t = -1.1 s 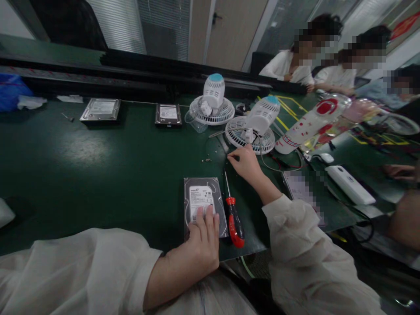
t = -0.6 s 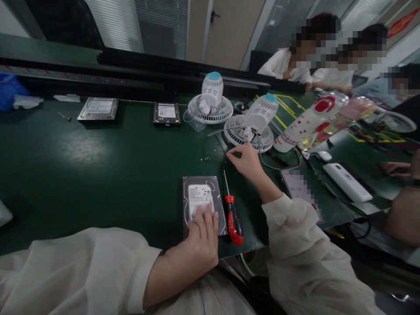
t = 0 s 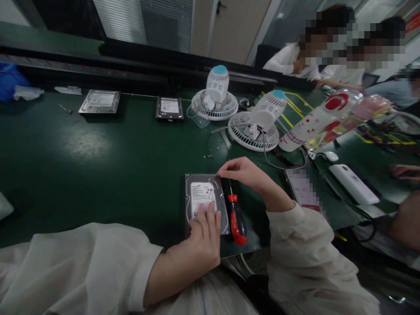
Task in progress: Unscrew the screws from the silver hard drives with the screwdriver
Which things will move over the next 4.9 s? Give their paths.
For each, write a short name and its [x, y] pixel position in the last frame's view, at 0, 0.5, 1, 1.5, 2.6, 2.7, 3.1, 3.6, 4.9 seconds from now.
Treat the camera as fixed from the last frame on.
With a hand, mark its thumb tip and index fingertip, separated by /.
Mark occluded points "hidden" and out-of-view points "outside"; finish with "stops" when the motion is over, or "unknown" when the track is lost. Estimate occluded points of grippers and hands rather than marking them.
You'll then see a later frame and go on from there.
red and black screwdriver: [236, 214] [236, 214] [236, 214] [236, 214] [236, 214] [236, 214] [236, 214] [236, 213] [278, 122]
left hand: [215, 234]/[220, 212] [215, 234]/[220, 211] [215, 233]/[220, 212] [216, 233]/[220, 211] [215, 233]/[220, 211] [215, 232]/[220, 211] [221, 239]/[219, 212] [216, 193]/[209, 188] [214, 184]/[215, 174]
right hand: [218, 174]/[218, 175] [218, 175]/[217, 177] [218, 176]/[218, 178] [217, 174]/[219, 177] [219, 173]/[219, 176] [220, 172]/[220, 175] [247, 196]/[237, 191] [241, 226]/[223, 217] [292, 104]/[304, 101]

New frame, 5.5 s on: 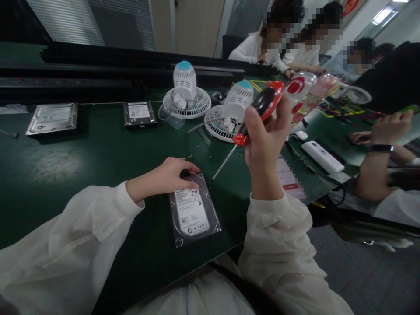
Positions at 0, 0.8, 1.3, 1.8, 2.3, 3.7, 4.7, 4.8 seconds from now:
red and black screwdriver: [253, 121] [244, 130] [241, 131] [227, 134] [225, 132] [218, 131] stops
right hand: [249, 111]/[265, 90] [244, 122]/[291, 73] [236, 127]/[278, 79] [217, 138]/[244, 99] [213, 136]/[244, 94] [219, 138]/[236, 92] [230, 138]/[236, 95] [227, 136]/[239, 98]

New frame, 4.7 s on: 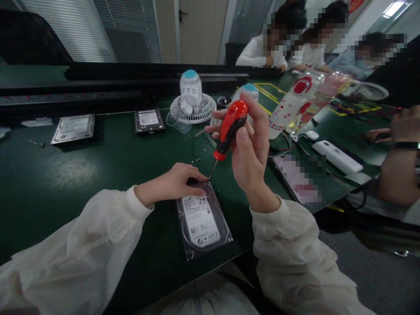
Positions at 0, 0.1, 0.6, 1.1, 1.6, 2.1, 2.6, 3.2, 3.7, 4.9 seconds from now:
right hand: [238, 139]/[242, 98] [235, 137]/[245, 101] [229, 139]/[251, 100] [221, 140]/[240, 108] [222, 139]/[236, 108] [216, 139]/[224, 112] [219, 140]/[228, 117] [234, 138]/[229, 112] [238, 138]/[229, 111] [245, 130]/[234, 105]

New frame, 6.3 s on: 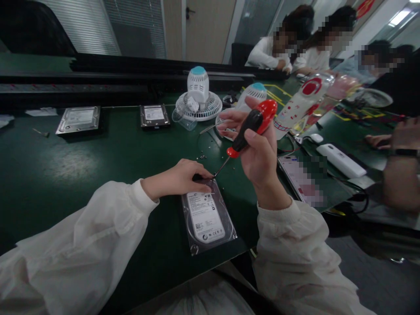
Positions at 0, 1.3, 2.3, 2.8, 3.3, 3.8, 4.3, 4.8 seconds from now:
red and black screwdriver: [245, 133] [251, 133] [249, 132] [246, 131] [243, 129] [236, 126] [242, 128] [242, 129]
right hand: [249, 130]/[247, 110] [246, 128]/[254, 108] [257, 124]/[252, 108] [254, 126]/[246, 105] [246, 130]/[241, 105] [246, 124]/[243, 106] [246, 126]/[239, 108] [248, 126]/[241, 111]

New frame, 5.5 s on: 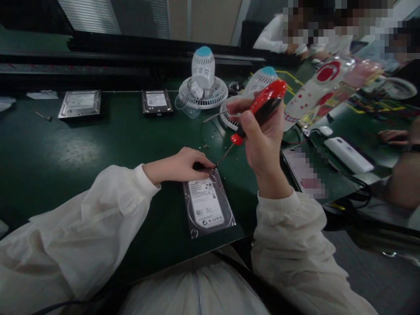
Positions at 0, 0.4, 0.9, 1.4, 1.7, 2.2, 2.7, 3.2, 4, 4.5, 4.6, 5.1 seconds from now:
right hand: [245, 112]/[254, 98] [246, 113]/[256, 96] [242, 117]/[259, 97] [242, 116]/[251, 98] [253, 115]/[256, 88] [256, 111]/[259, 91] [256, 113]/[262, 91] [250, 114]/[261, 95] [252, 112]/[257, 92] [252, 111]/[264, 97] [258, 110]/[265, 90] [251, 116]/[268, 92]

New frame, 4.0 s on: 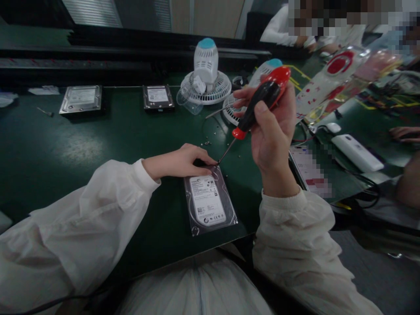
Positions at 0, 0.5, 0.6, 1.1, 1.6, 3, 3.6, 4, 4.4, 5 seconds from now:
red and black screwdriver: [256, 108] [263, 113] [260, 111] [257, 110] [261, 112] stops
right hand: [257, 105]/[263, 83] [257, 103]/[271, 89] [264, 102]/[272, 81] [256, 109]/[275, 82] [261, 107]/[270, 81] [258, 106]/[268, 82] [269, 110]/[268, 77] [255, 110]/[270, 87] [254, 106]/[271, 90] [263, 107]/[272, 82]

